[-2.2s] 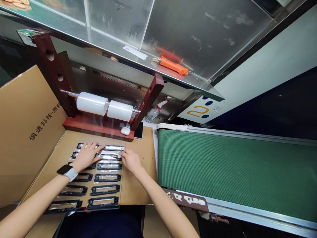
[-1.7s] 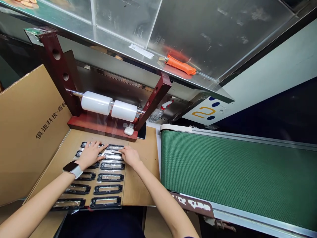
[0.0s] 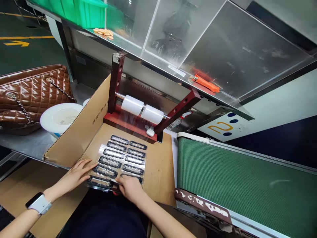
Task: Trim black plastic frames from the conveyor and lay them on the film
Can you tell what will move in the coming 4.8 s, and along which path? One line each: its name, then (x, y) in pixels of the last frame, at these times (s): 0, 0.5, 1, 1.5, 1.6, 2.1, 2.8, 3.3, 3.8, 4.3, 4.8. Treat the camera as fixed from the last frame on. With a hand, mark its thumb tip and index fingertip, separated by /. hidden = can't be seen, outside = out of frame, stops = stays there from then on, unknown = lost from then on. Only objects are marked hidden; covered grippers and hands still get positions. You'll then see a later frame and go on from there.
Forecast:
silver utility knife: (114, 180) (113, 172) (104, 165) (123, 172) (125, 172) (109, 156) (123, 161) (119, 151) (114, 148) (129, 153) (118, 143)
left hand: (88, 172)/(96, 163) (93, 162)/(100, 155) (93, 162)/(101, 155) (93, 162)/(101, 155) (93, 162)/(101, 153) (99, 155)/(106, 148) (99, 155)/(105, 148) (106, 148)/(107, 141) (106, 148)/(108, 141) (105, 149)/(107, 141) (110, 142)/(110, 136)
right hand: (120, 185)/(117, 181) (120, 177)/(117, 173) (110, 167)/(106, 165) (130, 175)/(125, 172) (133, 175)/(129, 174) (113, 159)/(110, 156) (130, 164)/(125, 161) (125, 155)/(121, 152) (119, 150)/(115, 149) (136, 156)/(131, 154) (124, 145)/(120, 143)

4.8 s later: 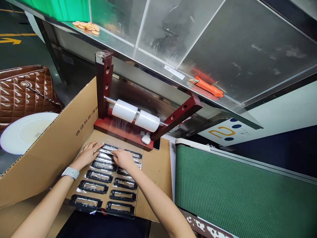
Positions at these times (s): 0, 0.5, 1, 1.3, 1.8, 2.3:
silver utility knife: (109, 153) (114, 153) (134, 159) (154, 171) (153, 179) (153, 179)
black plastic frame: (120, 208) (120, 208) (120, 208) (120, 208) (119, 208) (116, 226)
left hand: (100, 152)/(101, 144) (99, 152)/(101, 145) (100, 151)/(101, 144) (103, 157)/(107, 154) (110, 215)/(113, 213) (118, 235)/(118, 225)
right hand: (115, 156)/(111, 153) (119, 155)/(115, 153) (139, 163)/(135, 160) (153, 187)/(150, 174) (133, 216)/(130, 203) outside

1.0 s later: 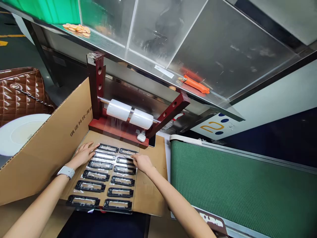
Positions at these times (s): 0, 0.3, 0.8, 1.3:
silver utility knife: (130, 157) (150, 168) (150, 175) (150, 175)
black plastic frame: (118, 205) (118, 205) (118, 205) (116, 223)
left hand: (96, 152)/(97, 144) (100, 157)/(103, 154) (108, 212)/(111, 210) (116, 230)/(117, 222)
right hand: (135, 161)/(131, 158) (149, 182)/(147, 171) (131, 211)/(128, 200) outside

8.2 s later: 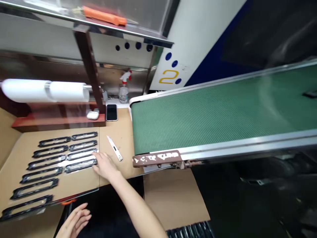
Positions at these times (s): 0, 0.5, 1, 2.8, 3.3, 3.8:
black plastic frame: (81, 165) (80, 205) outside hidden outside outside
black plastic frame: (82, 155) (82, 155) (82, 155) outside hidden hidden
left hand: (81, 208)/(84, 204) (74, 206)/(86, 200) (60, 229)/(70, 235) unknown
right hand: (95, 165)/(92, 153) (84, 227)/(90, 210) (71, 224)/(62, 218) outside outside outside

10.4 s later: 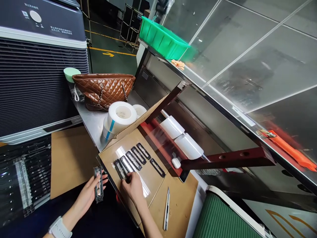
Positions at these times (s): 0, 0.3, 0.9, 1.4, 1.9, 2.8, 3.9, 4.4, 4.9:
black plastic frame: (99, 184) (101, 183) (102, 184) (96, 185) (36, 211) outside outside outside outside
black plastic frame: (121, 171) (116, 179) (108, 182) (104, 182) (52, 205) outside outside outside outside
black plastic frame: (127, 165) (127, 165) (127, 165) (123, 172) (74, 178) (12, 181) (7, 167) (10, 165) (7, 165)
left hand: (101, 174)/(103, 170) (107, 175)/(106, 170) (108, 177)/(107, 172) (102, 177)/(101, 173) (42, 201)/(47, 195) outside outside outside outside
right hand: (125, 180)/(127, 177) (117, 185)/(118, 192) (124, 179)/(127, 175) (126, 174)/(123, 182) (76, 178)/(72, 187) (14, 181)/(6, 190) (16, 167)/(16, 164) (21, 163)/(20, 160) outside/(1, 193)

